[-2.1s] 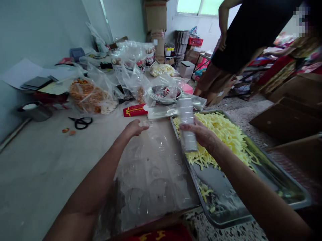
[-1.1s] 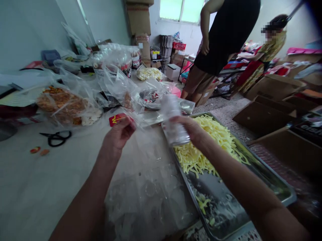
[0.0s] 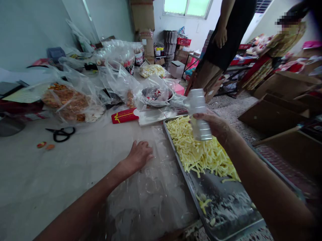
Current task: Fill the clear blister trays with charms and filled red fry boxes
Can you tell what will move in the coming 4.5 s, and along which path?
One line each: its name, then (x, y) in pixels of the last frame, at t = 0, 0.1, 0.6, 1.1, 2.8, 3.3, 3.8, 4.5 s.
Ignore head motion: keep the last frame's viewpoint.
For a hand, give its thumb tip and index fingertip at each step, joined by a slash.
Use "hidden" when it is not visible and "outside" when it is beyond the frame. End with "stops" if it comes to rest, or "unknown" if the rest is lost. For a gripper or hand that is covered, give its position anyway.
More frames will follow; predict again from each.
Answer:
stack of clear blister trays: (200, 115) (196, 114) (191, 109) (183, 99) (65, 153) (38, 144) (13, 135) (13, 135)
left hand: (151, 156)/(151, 154) (148, 158)/(145, 157) (163, 159)/(162, 153) (140, 158)/(143, 153) (14, 173)/(29, 162) unknown
right hand: (194, 116)/(192, 104) (190, 116)/(189, 104) (181, 110)/(184, 95) (187, 108)/(185, 91) (58, 176)/outside (131, 145)/(131, 133) (164, 152)/(168, 144) (154, 126)/(156, 125)

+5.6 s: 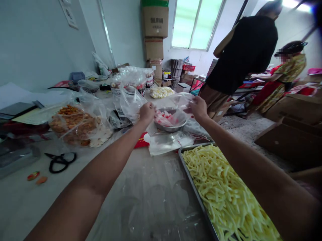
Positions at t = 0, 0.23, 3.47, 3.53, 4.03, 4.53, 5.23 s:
clear plastic charm bag: (171, 111) (176, 112) (171, 102) (173, 101) (175, 108) stops
bunch of red and white charms: (164, 117) (167, 117) (163, 113) (162, 116) (156, 163) (152, 171) (148, 181)
red and white charm: hidden hidden hidden hidden hidden (157, 167) (179, 163)
left hand: (158, 105)/(157, 105) (164, 97)/(164, 96) (168, 103)/(166, 106) (168, 105)/(165, 108) (160, 161)/(156, 157) unknown
right hand: (188, 98)/(190, 99) (198, 109)/(202, 110) (187, 97)/(183, 92) (187, 97)/(186, 91) (183, 144)/(179, 141) (167, 164)/(171, 168) (184, 174)/(181, 171)

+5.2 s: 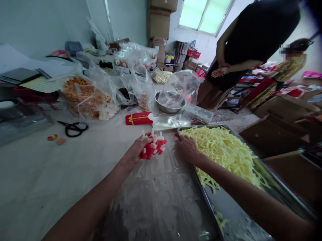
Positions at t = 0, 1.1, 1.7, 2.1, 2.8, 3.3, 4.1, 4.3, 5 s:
bunch of red and white charms: (153, 146) (138, 145) (121, 150) (106, 163) (61, 179) (67, 184) (59, 190) (29, 199) (37, 198)
red and white charm: (177, 136) hidden hidden hidden (177, 142) stops
red and white charm: hidden hidden (147, 135) (144, 144) stops
red and white charm: hidden hidden hidden hidden (111, 186) (119, 151) hidden hidden hidden
red and white charm: hidden hidden hidden hidden hidden hidden (84, 155) (92, 152) hidden
left hand: (155, 139)/(155, 134) (136, 139)/(137, 133) (121, 143)/(122, 136) (105, 154)/(106, 147) (60, 167)/(65, 157) (61, 175)/(69, 166) (55, 180)/(61, 170) (29, 185)/(36, 175) (32, 187)/(40, 174)
right hand: (181, 143)/(178, 142) (161, 144)/(162, 146) (147, 135)/(147, 136) (144, 140)/(141, 141) (115, 175)/(113, 172) (118, 154)/(118, 154) (87, 158)/(96, 159) (98, 151)/(101, 151) (48, 173)/(65, 172)

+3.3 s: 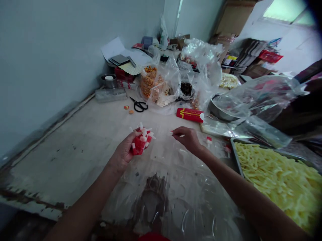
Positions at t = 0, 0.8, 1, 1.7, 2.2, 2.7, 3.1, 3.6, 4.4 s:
bunch of red and white charms: (141, 141) (136, 143) (122, 139) (126, 140) (113, 139) (108, 144) (106, 144) (90, 136) (66, 136)
red and white charm: hidden hidden hidden (134, 132) (134, 120) hidden hidden hidden hidden
red and white charm: hidden hidden hidden hidden hidden (117, 127) (118, 125) (119, 114) hidden
left hand: (142, 133)/(143, 129) (137, 134)/(138, 130) (126, 131)/(126, 126) (127, 133)/(128, 127) (114, 131)/(116, 124) (110, 137)/(113, 126) (108, 136)/(112, 133) (92, 129)/(94, 126) (63, 127)/(66, 126)
right hand: (173, 136)/(172, 136) (157, 129)/(159, 132) (158, 128)/(158, 128) (135, 128)/(139, 132) (137, 118)/(139, 121) (115, 120)/(122, 126) (115, 113)/(121, 115) (114, 118)/(117, 121) (97, 111)/(99, 112)

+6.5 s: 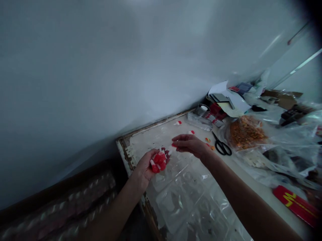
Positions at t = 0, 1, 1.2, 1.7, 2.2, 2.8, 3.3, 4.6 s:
bunch of red and white charms: (159, 161) (143, 158) (151, 160) (142, 154) (147, 156) (151, 156) (166, 170) (171, 180)
red and white charm: (174, 145) (154, 134) stops
red and white charm: hidden hidden (151, 148) (171, 141) (163, 150) (166, 147) stops
left hand: (160, 152)/(163, 150) (142, 148)/(148, 144) (153, 150)/(156, 147) (144, 146)/(146, 141) (146, 144)/(150, 142) (151, 146)/(154, 140) (170, 160)/(174, 154) (169, 156)/(179, 160)
right hand: (174, 143)/(173, 140) (152, 131)/(156, 137) (150, 151)/(153, 149) (171, 139)/(174, 139) (163, 150)/(164, 154) (170, 148)/(167, 146) (181, 184)/(172, 182) (169, 173)/(173, 171)

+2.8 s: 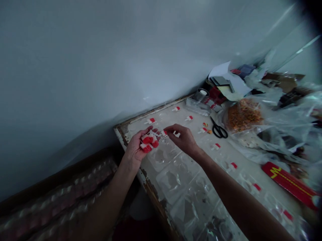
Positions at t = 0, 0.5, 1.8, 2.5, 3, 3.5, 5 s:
bunch of red and white charms: (149, 141) (164, 153) (169, 161) (178, 158) (188, 159) (177, 152) (160, 155)
red and white charm: hidden hidden (168, 150) (194, 167) (182, 147) stops
red and white charm: hidden hidden hidden hidden (200, 156) (198, 174) (179, 162)
left hand: (148, 131)/(151, 125) (168, 143)/(171, 138) (167, 139)/(176, 143) (176, 138)/(187, 143) (189, 144)/(199, 149) (180, 139)/(187, 138) (163, 143)/(168, 139)
right hand: (167, 132)/(164, 130) (178, 164)/(170, 162) (167, 154)/(171, 153) (194, 175)/(192, 174) (206, 169)/(201, 171) (194, 173)/(198, 170) (188, 159)/(190, 158)

